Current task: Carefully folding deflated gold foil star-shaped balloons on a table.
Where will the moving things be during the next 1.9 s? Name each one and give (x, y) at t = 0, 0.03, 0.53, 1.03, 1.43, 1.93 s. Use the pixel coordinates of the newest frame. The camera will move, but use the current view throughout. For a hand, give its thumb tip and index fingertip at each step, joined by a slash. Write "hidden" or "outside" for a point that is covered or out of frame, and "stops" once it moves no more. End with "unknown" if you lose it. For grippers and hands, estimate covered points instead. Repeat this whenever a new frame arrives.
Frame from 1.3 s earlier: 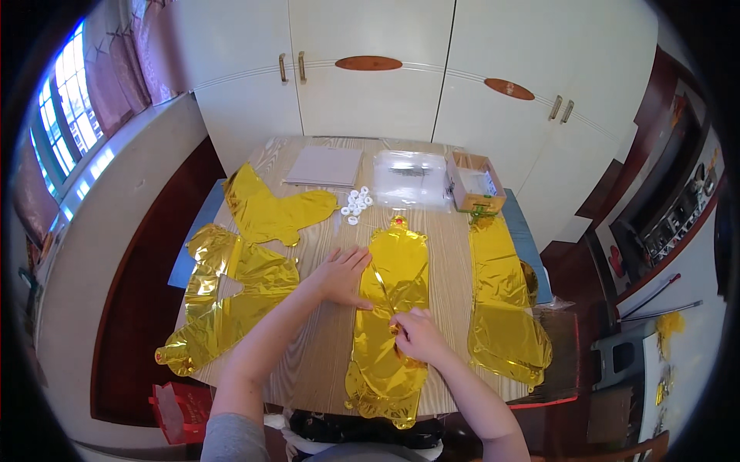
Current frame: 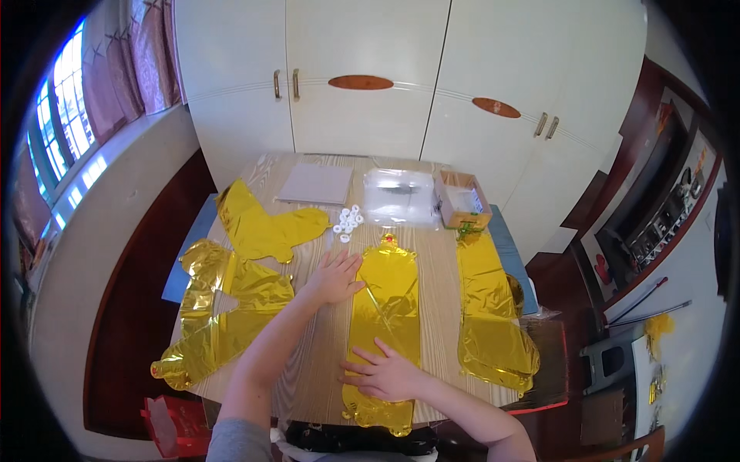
left hand: (362, 287)/(357, 258) (361, 285)/(356, 257) (346, 254)/(344, 246) (350, 240)/(344, 233) (362, 358)/(370, 326) (333, 307)/(333, 281)
right hand: (362, 389)/(343, 376) (362, 389)/(343, 376) (365, 396)/(345, 382) (367, 397)/(348, 380) (397, 378)/(386, 356) (414, 372)/(410, 344)

